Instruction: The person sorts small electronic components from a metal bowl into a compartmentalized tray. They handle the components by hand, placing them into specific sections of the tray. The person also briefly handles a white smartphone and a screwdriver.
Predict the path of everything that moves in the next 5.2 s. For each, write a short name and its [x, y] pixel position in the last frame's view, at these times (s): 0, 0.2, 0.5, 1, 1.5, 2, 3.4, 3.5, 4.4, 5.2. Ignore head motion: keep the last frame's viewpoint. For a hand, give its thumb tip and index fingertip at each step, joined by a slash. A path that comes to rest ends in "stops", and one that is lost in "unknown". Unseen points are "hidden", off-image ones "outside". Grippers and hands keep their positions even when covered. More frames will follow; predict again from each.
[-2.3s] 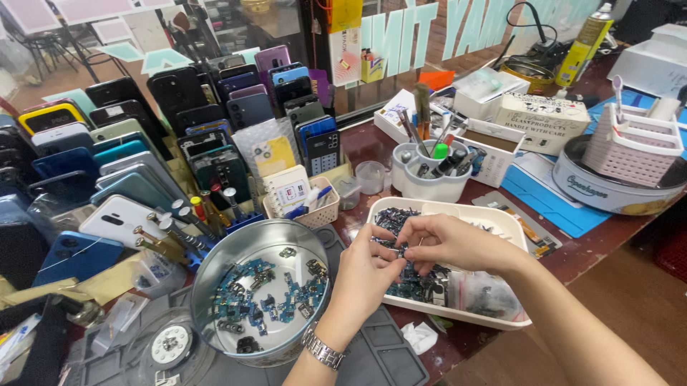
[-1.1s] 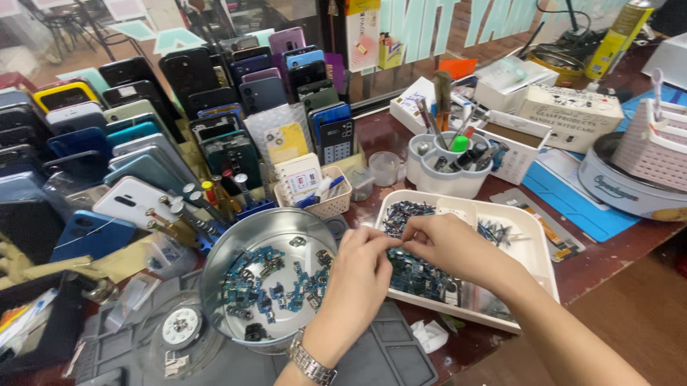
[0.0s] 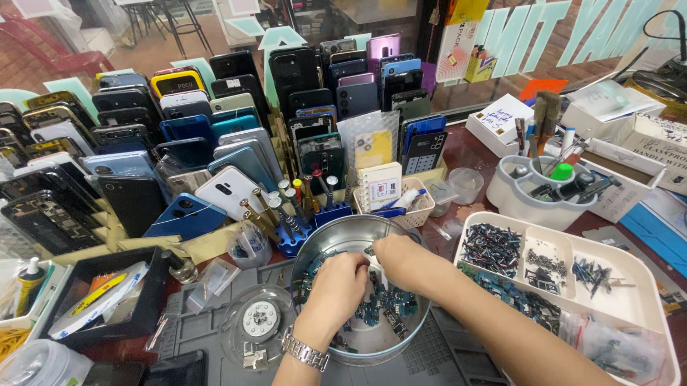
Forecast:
small black and silver circuit board: hidden hidden [369, 261] [374, 249] [391, 251] [494, 263] hidden hidden hidden hidden
left hand: [365, 265]/[369, 264] [364, 265]/[367, 265] [362, 262]/[365, 265] [364, 248]/[370, 249] [384, 253]/[390, 253] [492, 274]/[485, 254] [434, 250]/[440, 246] [404, 250]/[412, 246] [368, 281]/[370, 273] [364, 263]/[369, 245]
right hand: [392, 265]/[387, 260] [389, 266]/[385, 257] [389, 276]/[380, 260] [385, 249]/[381, 234] [397, 247]/[388, 238] [506, 274]/[496, 255] [460, 259]/[462, 248] [438, 261]/[438, 248] [400, 313]/[385, 286] [375, 255]/[374, 234]

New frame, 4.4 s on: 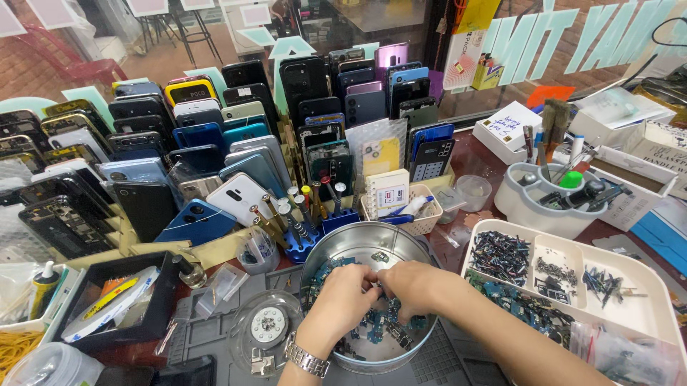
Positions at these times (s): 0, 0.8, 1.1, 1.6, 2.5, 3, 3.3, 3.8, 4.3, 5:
small blue circuit board: hidden [376, 265] [379, 259] [390, 260] [502, 295] [499, 299] [502, 307] hidden hidden hidden
left hand: [377, 290]/[379, 283] [374, 273]/[378, 255] [375, 266]/[382, 260] [385, 265]/[389, 257] [486, 297]/[492, 279] [489, 310]/[489, 292] [485, 305]/[484, 296] [464, 303]/[476, 267] [464, 301]/[475, 267] [464, 299]/[475, 260]
right hand: [408, 324]/[394, 296] [385, 264]/[383, 243] [392, 259]/[387, 247] [402, 259]/[393, 245] [514, 296]/[512, 279] [509, 307]/[512, 294] [517, 308]/[522, 297] [490, 302]/[493, 289] [487, 306]/[490, 289] [500, 291]/[495, 283]

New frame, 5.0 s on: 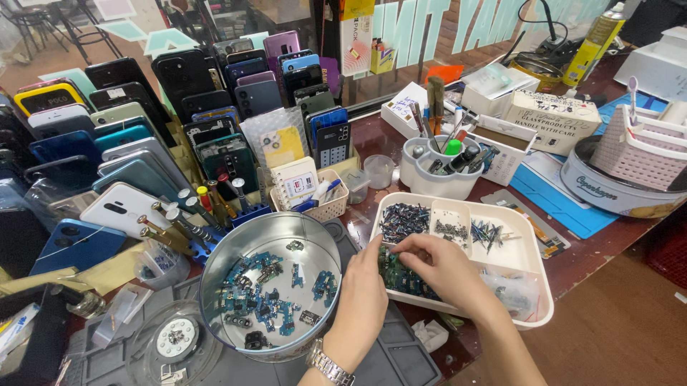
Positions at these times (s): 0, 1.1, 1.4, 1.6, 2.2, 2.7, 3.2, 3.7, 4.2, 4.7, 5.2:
thin black strip component: hidden hidden hidden hidden hidden hidden hidden [286, 256] [326, 250] [411, 249] [463, 248]
left hand: [371, 273]/[376, 234] [353, 258]/[357, 232] [264, 247]/[269, 236] [258, 255]/[263, 246] [209, 226]/[238, 219] [215, 227]/[242, 219] [218, 229]/[243, 221] [271, 246]/[284, 237] [312, 246]/[318, 235] [410, 259]/[411, 244] [454, 261]/[456, 250]
right hand: [401, 259]/[398, 252] [364, 241]/[363, 237] [297, 265]/[300, 253] [287, 277]/[283, 262] [269, 320]/[239, 291] [270, 317]/[248, 306] [271, 304]/[275, 287] [290, 260]/[292, 262] [325, 266]/[329, 248] [426, 252]/[422, 242] [470, 244]/[466, 237]

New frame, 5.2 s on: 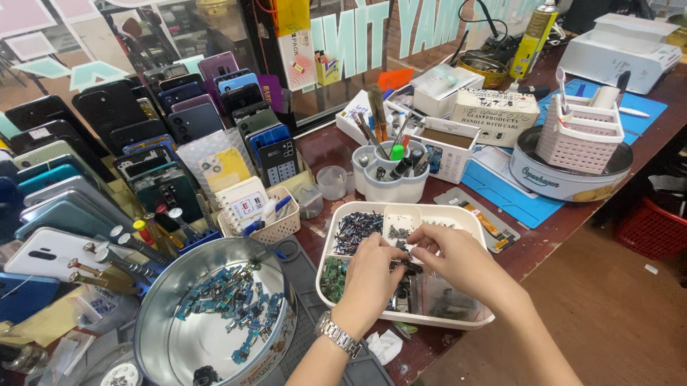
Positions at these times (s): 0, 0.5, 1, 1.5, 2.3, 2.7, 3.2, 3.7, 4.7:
black square phone component: [205, 375] [205, 375] [202, 382] outside [209, 300] [211, 321] [211, 288] [223, 270] [386, 260]
left hand: [404, 271]/[404, 260] [375, 254]/[380, 241] [235, 264]/[242, 252] [195, 277]/[206, 265] [181, 273]/[194, 259] [180, 273]/[191, 258] [182, 269]/[200, 256] [204, 272]/[217, 267] [378, 257]/[380, 248]
right hand: [414, 253]/[412, 246] [390, 249]/[386, 237] [271, 257]/[270, 248] [214, 377]/outside [221, 296]/[209, 297] [218, 338]/[200, 315] [206, 303]/[203, 280] [212, 287]/[201, 255] [403, 263]/[402, 257]

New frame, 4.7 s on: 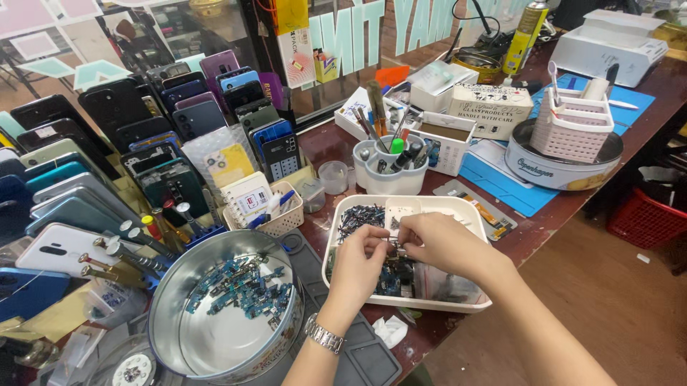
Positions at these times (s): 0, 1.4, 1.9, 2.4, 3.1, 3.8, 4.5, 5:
black square phone component: [392, 246] [405, 241] hidden hidden hidden hidden hidden hidden
small teal circuit board: hidden hidden hidden hidden hidden hidden [219, 265] [207, 254]
left hand: [384, 242]/[386, 234] [390, 256]/[394, 247] [402, 262]/[408, 255] [360, 248]/[361, 240] [217, 270]/[222, 265] [226, 285]/[224, 277] [214, 278]/[216, 271] [205, 266]/[214, 255]
right hand: [409, 247]/[407, 241] [420, 241]/[417, 236] [430, 252]/[423, 249] [360, 226]/[355, 218] [254, 276]/[244, 264] [247, 298]/[239, 274] [222, 265]/[219, 250] [198, 271]/[183, 224]

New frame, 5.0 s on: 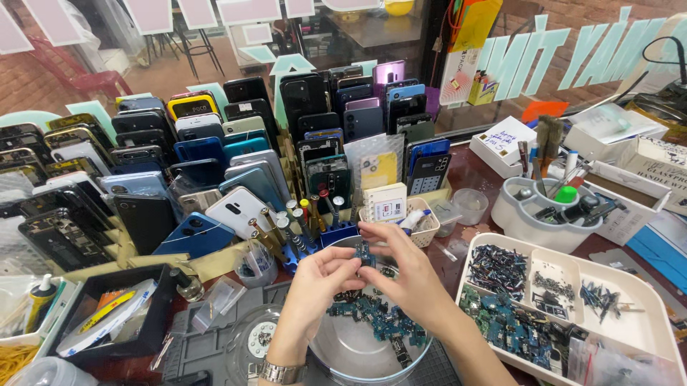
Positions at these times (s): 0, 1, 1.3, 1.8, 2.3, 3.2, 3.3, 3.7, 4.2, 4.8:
small teal circuit board: [365, 254] [480, 266] [530, 310] [531, 317] hidden hidden hidden hidden hidden hidden
left hand: [354, 262]/[358, 254] [461, 291]/[451, 264] [529, 322]/[526, 308] [523, 337]/[526, 322] [525, 325]/[528, 308] [348, 273]/[350, 265] [348, 272]/[351, 265] [346, 274]/[347, 266] [345, 269]/[345, 266] [343, 260]/[340, 262]
right hand: [364, 270]/[362, 221] [495, 264]/[487, 256] [539, 311]/[530, 302] [543, 331]/[545, 322] [543, 316]/[547, 309] [388, 272]/[382, 269] [383, 274]/[376, 268] [370, 287]/[362, 273] [362, 295]/[368, 276] [367, 293]/[371, 280]

